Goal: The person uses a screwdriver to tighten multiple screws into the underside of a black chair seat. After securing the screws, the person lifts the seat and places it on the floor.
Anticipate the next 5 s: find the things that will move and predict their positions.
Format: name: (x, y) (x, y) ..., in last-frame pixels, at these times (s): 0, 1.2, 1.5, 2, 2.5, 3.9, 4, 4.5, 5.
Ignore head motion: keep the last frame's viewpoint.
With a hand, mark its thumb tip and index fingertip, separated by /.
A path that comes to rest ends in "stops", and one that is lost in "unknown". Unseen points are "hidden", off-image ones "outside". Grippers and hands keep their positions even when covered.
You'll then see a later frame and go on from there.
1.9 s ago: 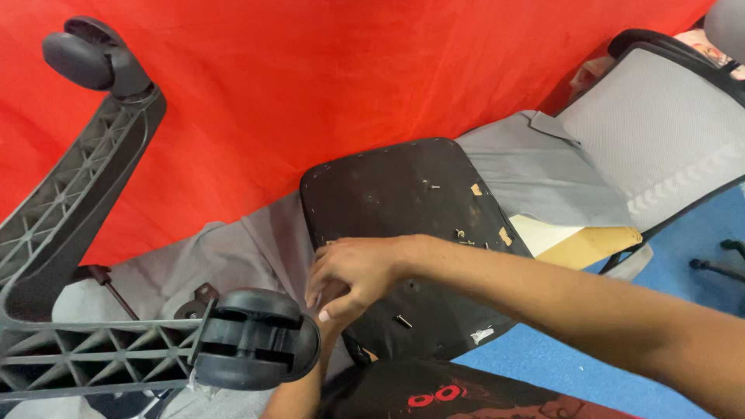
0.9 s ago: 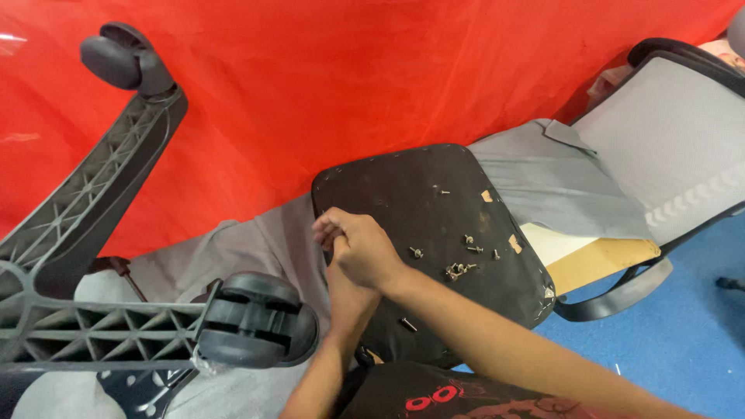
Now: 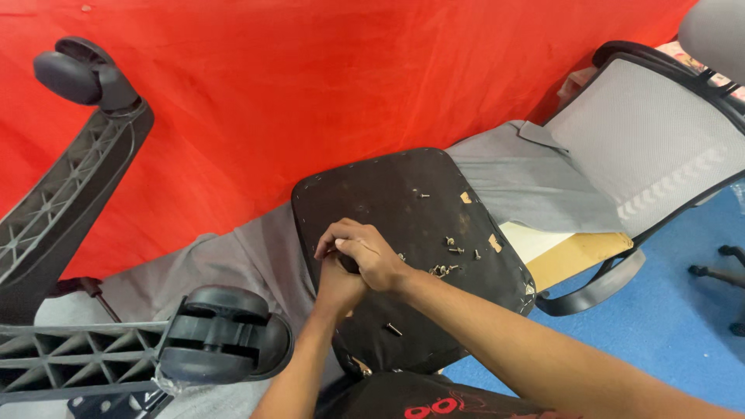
left hand: (373, 264)/(370, 262) (358, 267)/(354, 258) (355, 292)/(352, 287) (349, 294)/(343, 291) (350, 292)/(344, 292) (351, 290)/(342, 283) (350, 291)/(345, 287) stops
right hand: (339, 246)/(322, 255) (330, 234)/(309, 230) (334, 233)/(311, 233) (341, 233)/(324, 255) (349, 223)/(338, 241) (342, 235)/(334, 255) (339, 236)/(333, 255) (347, 226)/(338, 244) (349, 219)/(340, 226)

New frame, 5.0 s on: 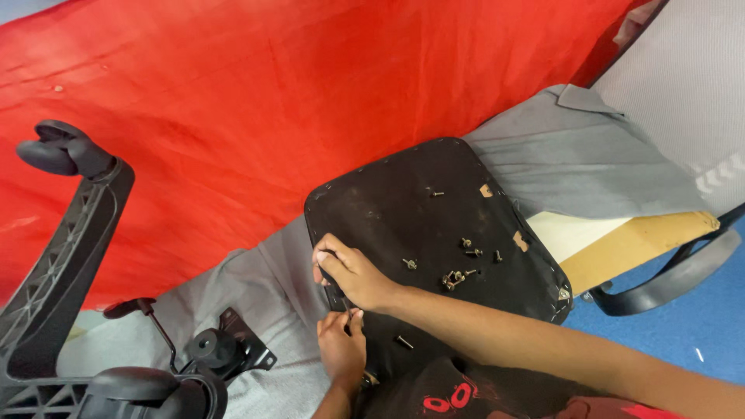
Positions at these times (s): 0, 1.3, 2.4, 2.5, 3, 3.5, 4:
black-handled screwdriver: (339, 291) (339, 288) (337, 316) (336, 317) (339, 298) (338, 301) (332, 297)
left hand: (359, 312)/(356, 313) (353, 320)/(352, 319) (363, 318)/(353, 327) (360, 318)/(350, 320) (360, 325)/(357, 331) (361, 323)/(353, 327) (360, 325)/(350, 339)
right hand: (319, 255)/(316, 262) (325, 253)/(319, 271) (307, 301)/(312, 308) (305, 304)/(310, 312) (321, 260)/(316, 283) (316, 271)/(319, 280) (323, 261)/(307, 277)

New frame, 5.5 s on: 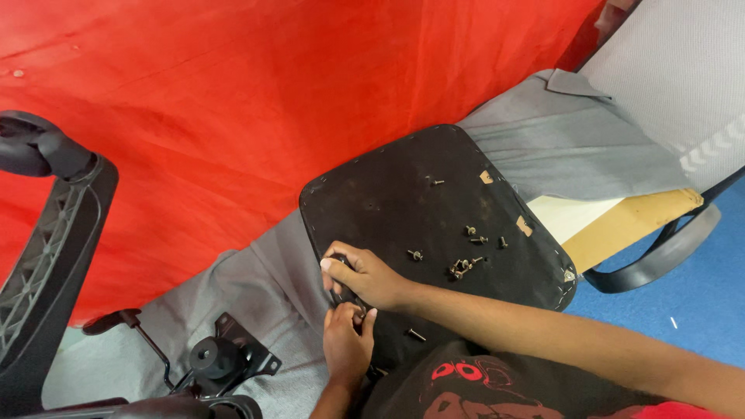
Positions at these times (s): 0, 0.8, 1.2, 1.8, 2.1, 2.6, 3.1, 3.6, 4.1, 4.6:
black-handled screwdriver: (349, 291) (349, 291) (348, 291) (352, 292) (362, 285) (363, 279) (356, 290) (356, 301) (346, 301) (351, 296)
left hand: (374, 312)/(361, 322) (372, 309)/(364, 309) (372, 311)/(362, 309) (374, 312)/(368, 313) (374, 323)/(368, 314) (371, 321)/(366, 311) (371, 319)/(367, 309) (373, 328)/(365, 318) stops
right hand: (325, 263)/(327, 276) (327, 253)/(325, 270) (326, 260)/(324, 275) (332, 257)/(327, 274) (348, 251)/(338, 267) (354, 245)/(343, 262) (344, 275)/(352, 295) (338, 287)/(311, 285) (324, 309)/(335, 288) (337, 259)/(318, 282)

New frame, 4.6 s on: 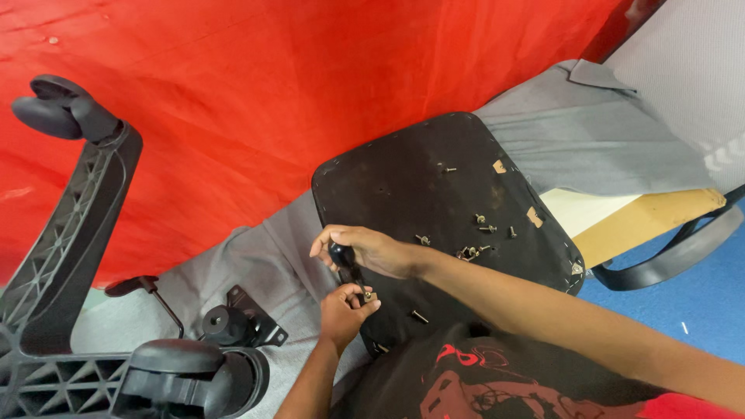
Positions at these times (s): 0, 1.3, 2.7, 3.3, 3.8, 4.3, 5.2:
left hand: (376, 306)/(371, 294) (373, 291)/(364, 297) (375, 287)/(362, 292) (375, 289)/(362, 291) (372, 286)/(362, 294) (368, 290)/(368, 288) (370, 293)/(367, 294)
right hand: (335, 232)/(318, 255) (324, 265)/(328, 267) (322, 256)/(326, 256) (330, 241)/(328, 257) (322, 250)/(326, 266) (327, 252)/(333, 270) (340, 222)/(310, 235)

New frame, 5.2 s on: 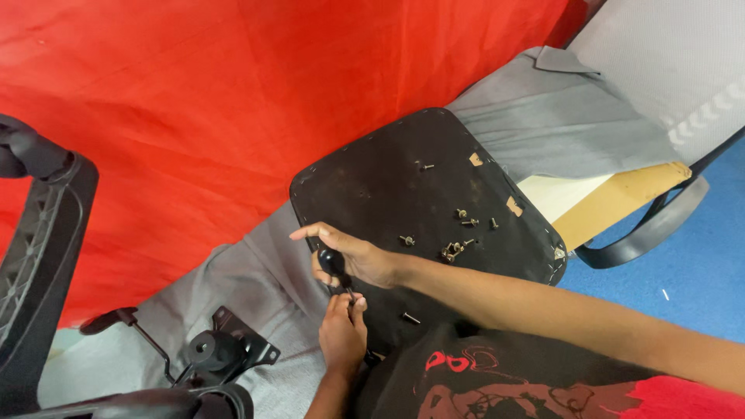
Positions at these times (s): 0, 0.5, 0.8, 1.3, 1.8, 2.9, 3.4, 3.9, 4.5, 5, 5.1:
black-handled screwdriver: (340, 272) (337, 290) (330, 289) (335, 285) (335, 293) (332, 284) (335, 287) (332, 281) (338, 282) (337, 278) (340, 275)
left hand: (361, 300)/(358, 301) (364, 302)/(356, 303) (364, 304)/(356, 313) (365, 303)/(354, 313) (365, 303)/(355, 320) (365, 307)/(355, 320) (363, 306)/(354, 318) (362, 307)/(354, 317) (361, 305)/(354, 315) (359, 306)/(352, 312) (359, 304)/(353, 308)
right hand: (325, 231)/(296, 245) (307, 276)/(305, 285) (304, 288)/(308, 287) (312, 256)/(301, 278) (309, 267)/(299, 287) (313, 253)/(300, 279) (310, 263)/(313, 273) (315, 245)/(305, 272) (310, 256)/(311, 268) (314, 251)/(315, 259) (316, 248)/(323, 252)

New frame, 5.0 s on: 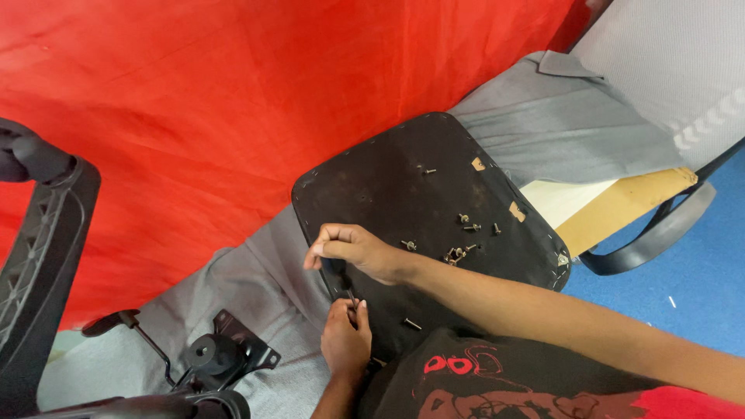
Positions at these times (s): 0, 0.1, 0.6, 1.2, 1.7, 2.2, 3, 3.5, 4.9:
black-handled screwdriver: (341, 275) (344, 272) (342, 285) (331, 279) (321, 286) (316, 277) (297, 269) (321, 282) (326, 281)
left hand: (363, 304)/(356, 310) (363, 302)/(357, 306) (364, 299)/(358, 305) (361, 293)/(355, 297) (356, 293)/(348, 297) (350, 288)/(341, 277) (353, 282)/(347, 291) (356, 280)/(353, 289) (357, 283)/(353, 290)
right hand: (318, 248)/(319, 256) (321, 245)/(327, 249) (314, 265)/(301, 262) (310, 248)/(304, 268) (297, 265)/(299, 274) (286, 285)/(296, 261) (282, 280)/(294, 254) (292, 261)/(297, 247) (329, 268)/(324, 254)

